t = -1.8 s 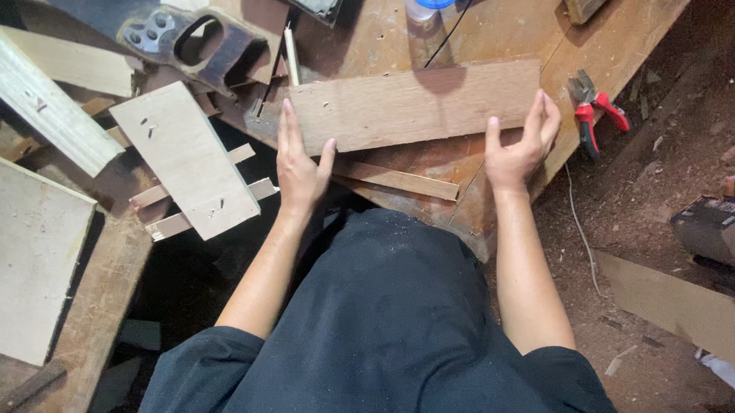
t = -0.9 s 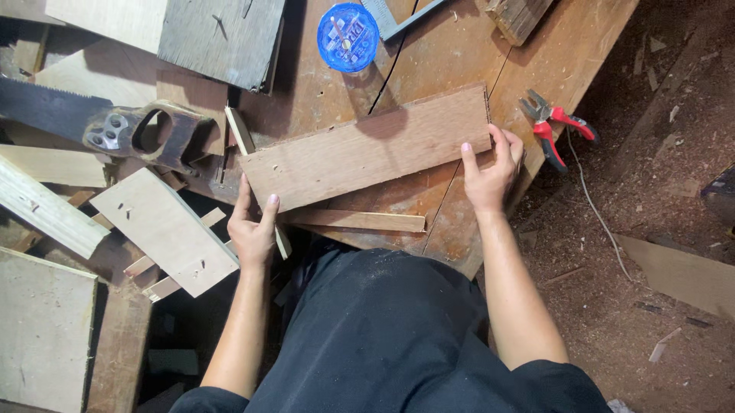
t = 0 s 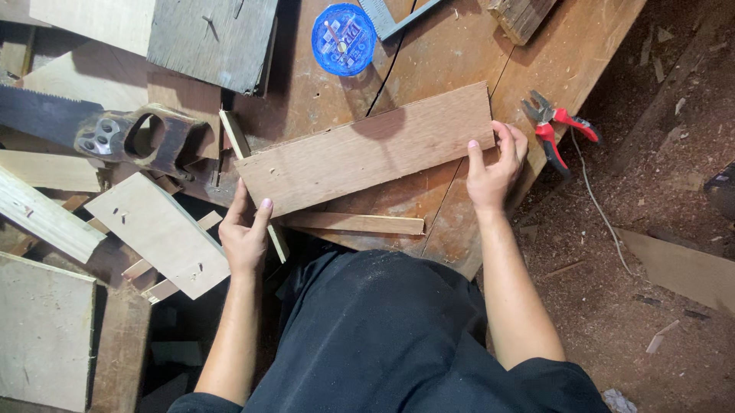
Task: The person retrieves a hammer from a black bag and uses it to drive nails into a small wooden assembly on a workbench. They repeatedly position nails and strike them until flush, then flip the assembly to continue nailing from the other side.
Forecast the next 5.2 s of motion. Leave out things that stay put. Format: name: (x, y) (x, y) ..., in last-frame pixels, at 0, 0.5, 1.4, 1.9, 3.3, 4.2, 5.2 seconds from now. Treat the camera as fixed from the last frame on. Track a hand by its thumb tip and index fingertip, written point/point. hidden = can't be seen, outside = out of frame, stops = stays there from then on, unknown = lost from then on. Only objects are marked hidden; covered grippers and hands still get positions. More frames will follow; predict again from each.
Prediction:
long brown plywood plank: (366, 149) (369, 148) (352, 148) (303, 168) (305, 160) (304, 160) (255, 166)
left hand: (269, 202)/(244, 178) (271, 201)/(246, 177) (279, 203)/(243, 179) (268, 215)/(232, 183) (260, 212)/(230, 183) (264, 211)/(239, 180) (237, 220)/(215, 193)
right hand: (472, 145)/(493, 125) (471, 142)/(494, 122) (443, 144)/(467, 110) (291, 211)/(231, 152) (292, 204)/(229, 147) (290, 204)/(225, 146) (214, 239)/(186, 224)

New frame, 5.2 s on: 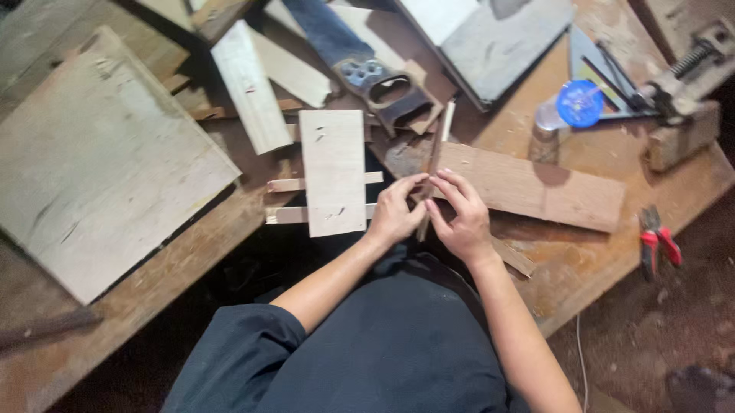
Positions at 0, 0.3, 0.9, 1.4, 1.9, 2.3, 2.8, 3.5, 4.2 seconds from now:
left hand: (429, 200)/(427, 172) (394, 216)/(377, 181) (289, 277)/(260, 254) (164, 253)/(136, 233) (120, 220)/(87, 202) (83, 175)/(50, 166) (5, 150)/outside outside outside
right hand: (429, 199)/(434, 175) (395, 216)/(392, 191) (278, 282)/(260, 266) (157, 252)/(140, 238) (113, 218)/(97, 201) (83, 168)/(64, 156) outside outside outside

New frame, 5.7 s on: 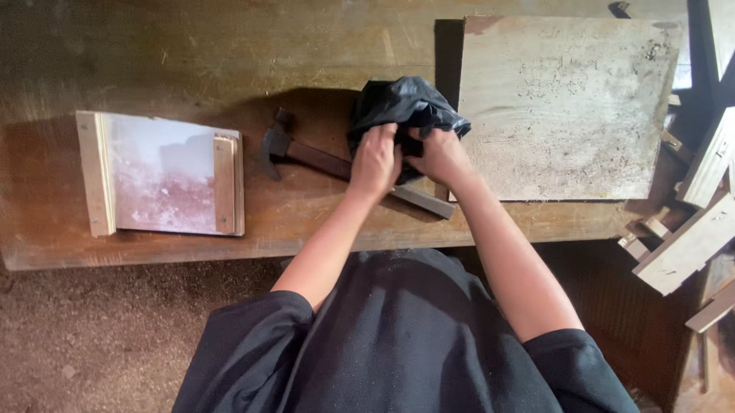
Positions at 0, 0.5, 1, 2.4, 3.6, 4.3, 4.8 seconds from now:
claw hammer with wooden handle: (342, 170) (342, 170) (342, 170) (342, 170) (348, 191) (424, 365) outside
black plastic bag: (408, 120) (397, 120) (396, 108) (370, 125) (419, 188) outside outside
left hand: (393, 147)/(391, 123) (366, 131)/(360, 128) (357, 96)/(357, 101) (333, 121)/(324, 126) (406, 211)/(395, 199) outside/(455, 397) outside
right hand: (406, 156)/(410, 133) (408, 157)/(427, 125) (415, 139)/(425, 112) (404, 181)/(409, 163) (392, 240)/(406, 225) outside outside

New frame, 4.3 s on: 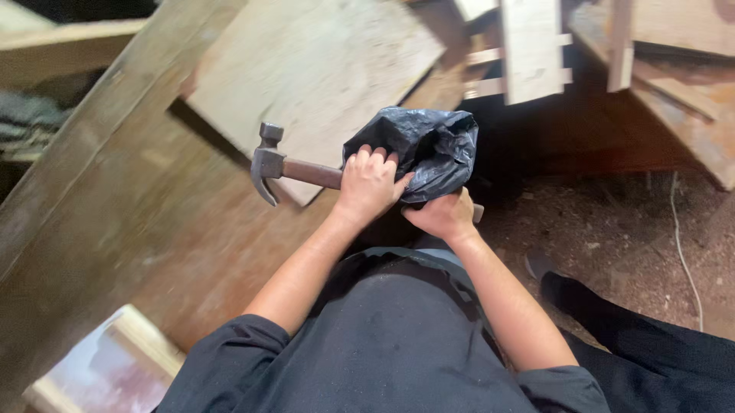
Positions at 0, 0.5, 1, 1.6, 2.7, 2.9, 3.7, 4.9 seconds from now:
claw hammer with wooden handle: (339, 179) (566, 186) (659, 158) (679, 165) (691, 169) outside stops
black plastic bag: (416, 151) (643, 192) outside outside outside outside outside outside
left hand: (410, 177)/(391, 165) (626, 213)/(593, 200) (721, 205)/(711, 185) outside outside outside outside (730, 190)/outside
right hand: (406, 207)/(418, 178) (609, 235)/(633, 216) (691, 214)/(722, 199) (720, 230)/outside outside outside outside outside

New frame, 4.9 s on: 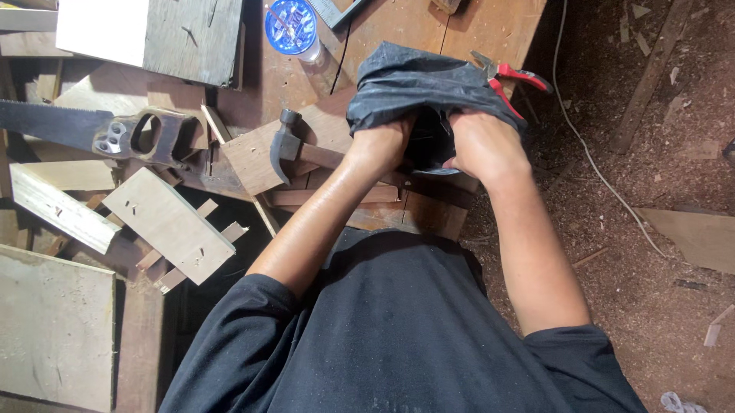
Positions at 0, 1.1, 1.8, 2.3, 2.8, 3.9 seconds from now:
black plastic bag: (431, 103) (417, 103) (422, 127) (457, 56) (447, 49) (396, 27)
left hand: (402, 134)/(412, 107) (395, 137)/(395, 133) (398, 148)/(401, 147) (420, 89)/(423, 82) (425, 113)/(420, 101) (272, 189)/(268, 182)
right hand: (449, 167)/(456, 124) (433, 135)/(433, 128) (425, 192)/(442, 168) (489, 103)/(481, 102) (457, 87)/(459, 75) (349, 184)/(349, 166)

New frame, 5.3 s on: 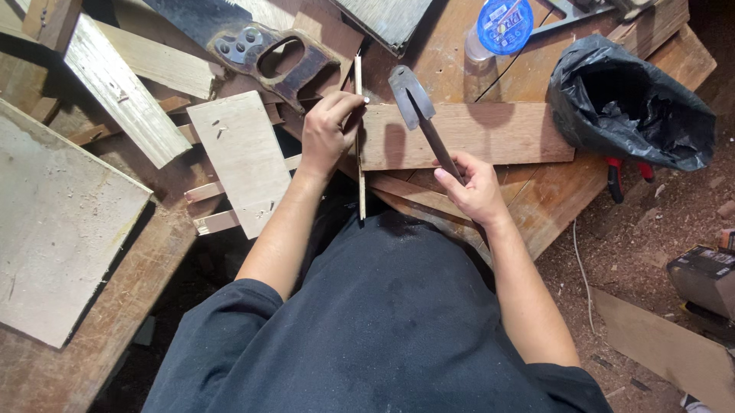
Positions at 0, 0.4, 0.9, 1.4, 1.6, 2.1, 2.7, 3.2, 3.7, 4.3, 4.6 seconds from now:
claw hammer with wooden handle: (440, 149) (447, 151) (453, 165) (456, 174) (456, 172) (442, 149) (442, 149) (442, 149) (442, 149) (442, 149) (451, 134)
small metal nail: (366, 101) (371, 100) (374, 102) (376, 102) (378, 103) (382, 103) outside outside hidden hidden hidden
left hand: (362, 112)/(361, 98) (362, 116)/(364, 99) (368, 114)/(365, 100) (366, 114)/(368, 100) (368, 114)/(370, 100) (368, 113)/(371, 99) outside outside outside (370, 78)/(366, 68) (359, 76)/(355, 64)
right hand: (437, 172)/(435, 163) (442, 167)/(436, 156) (442, 177)/(437, 169) (439, 183)/(456, 177) (437, 184)/(472, 180) (436, 168)/(475, 169) outside outside outside (409, 105)/(436, 86) (431, 126)/(460, 100)

